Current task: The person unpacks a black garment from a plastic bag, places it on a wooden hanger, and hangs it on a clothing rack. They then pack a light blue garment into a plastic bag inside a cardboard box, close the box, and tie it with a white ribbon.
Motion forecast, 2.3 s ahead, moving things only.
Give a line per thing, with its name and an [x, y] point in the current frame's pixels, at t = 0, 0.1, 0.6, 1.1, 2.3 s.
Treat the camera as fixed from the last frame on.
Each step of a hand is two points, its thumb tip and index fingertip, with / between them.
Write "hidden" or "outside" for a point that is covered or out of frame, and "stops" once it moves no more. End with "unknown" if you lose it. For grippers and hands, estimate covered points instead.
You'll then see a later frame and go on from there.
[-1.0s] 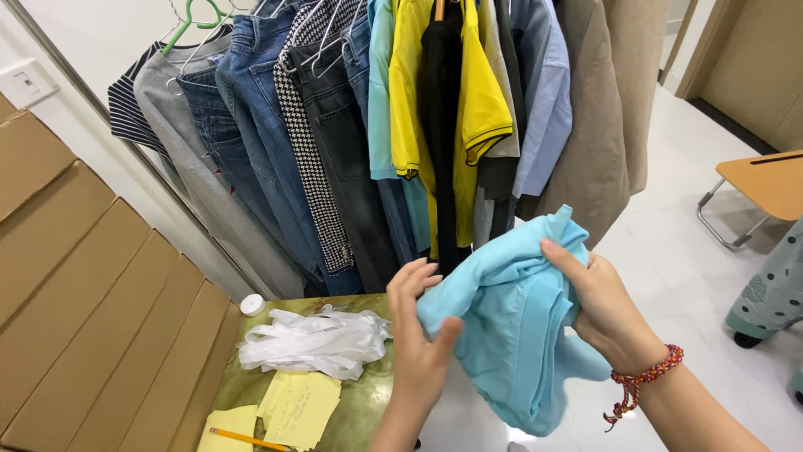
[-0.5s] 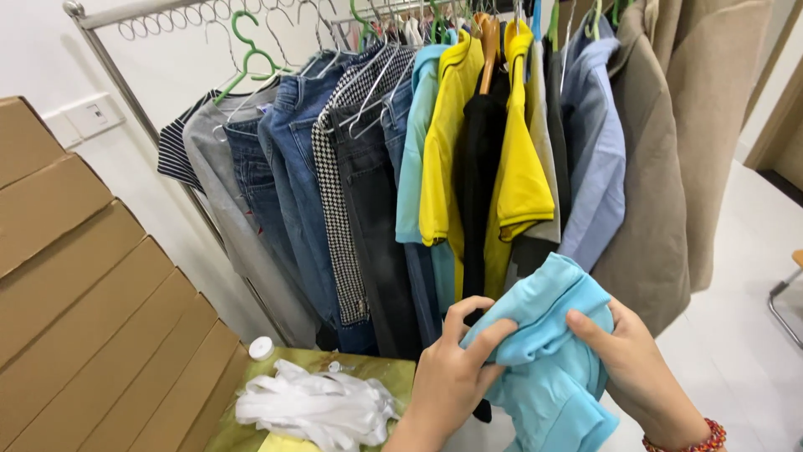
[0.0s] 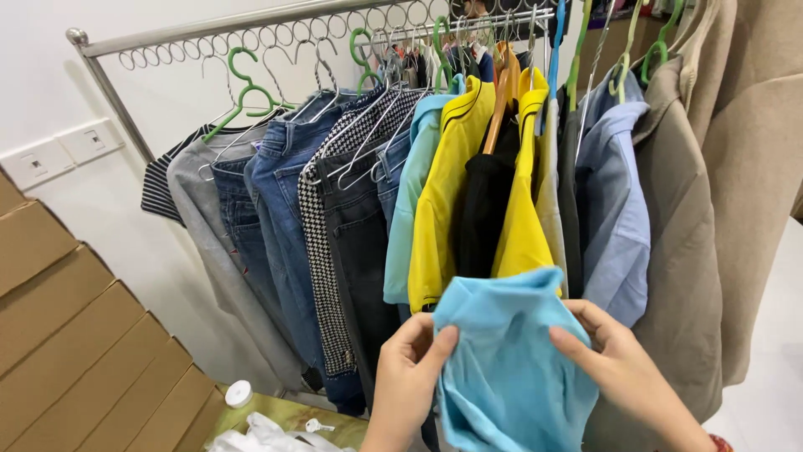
light blue polo shirt: [512, 364] [510, 348] [537, 305] [510, 286] [527, 350]
silver wire hanger: [586, 107] [586, 107] [586, 107] [590, 86] [769, 304]
left hand: [454, 329]/[459, 330] [457, 312]/[460, 315] [493, 275]/[499, 276] [485, 249]/[492, 252] [517, 270]/[530, 271]
right hand: [553, 332]/[547, 307] [551, 325]/[554, 296] [601, 291]/[584, 284] [578, 83]/[608, 68] [728, 245]/[724, 273]

